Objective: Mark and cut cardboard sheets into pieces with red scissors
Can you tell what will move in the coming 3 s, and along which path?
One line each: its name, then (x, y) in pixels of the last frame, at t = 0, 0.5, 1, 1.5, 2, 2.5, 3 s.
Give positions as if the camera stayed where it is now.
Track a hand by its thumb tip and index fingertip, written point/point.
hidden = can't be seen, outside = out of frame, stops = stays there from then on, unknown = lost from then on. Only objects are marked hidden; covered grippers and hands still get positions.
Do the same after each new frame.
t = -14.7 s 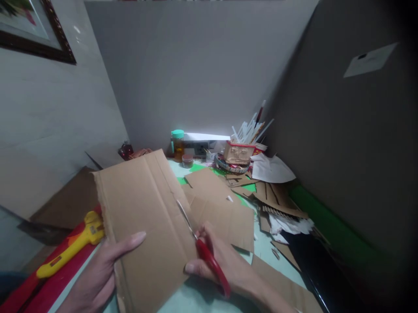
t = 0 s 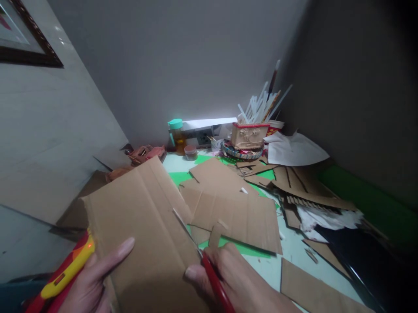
large creased cardboard sheet: (142, 239) (143, 244) (150, 242) (148, 242) (146, 242) (151, 243) (145, 239)
red-handled scissors: (205, 259) (205, 262) (209, 261) (210, 258) (209, 257) (213, 258) (205, 254)
left hand: (142, 248)/(140, 226) (145, 249)/(138, 221) (150, 250)/(139, 224) (149, 254)/(136, 224) (148, 255)/(134, 222) (152, 263)/(139, 221) (139, 254)/(133, 234)
right hand: (186, 274)/(215, 290) (186, 273)/(217, 289) (188, 279)/(211, 283) (188, 266)/(214, 279) (188, 263)/(213, 278) (188, 261)/(212, 276) (191, 258)/(206, 274)

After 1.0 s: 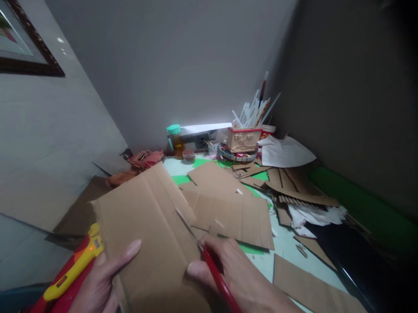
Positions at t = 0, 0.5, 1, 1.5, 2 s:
left hand: (150, 248)/(139, 226) (149, 252)/(137, 226) (149, 253)/(135, 223) (153, 260)/(139, 223) (140, 252)/(133, 236)
right hand: (186, 272)/(207, 275) (186, 261)/(211, 273) (186, 260)/(209, 273) (186, 256)/(209, 270) (189, 255)/(203, 268)

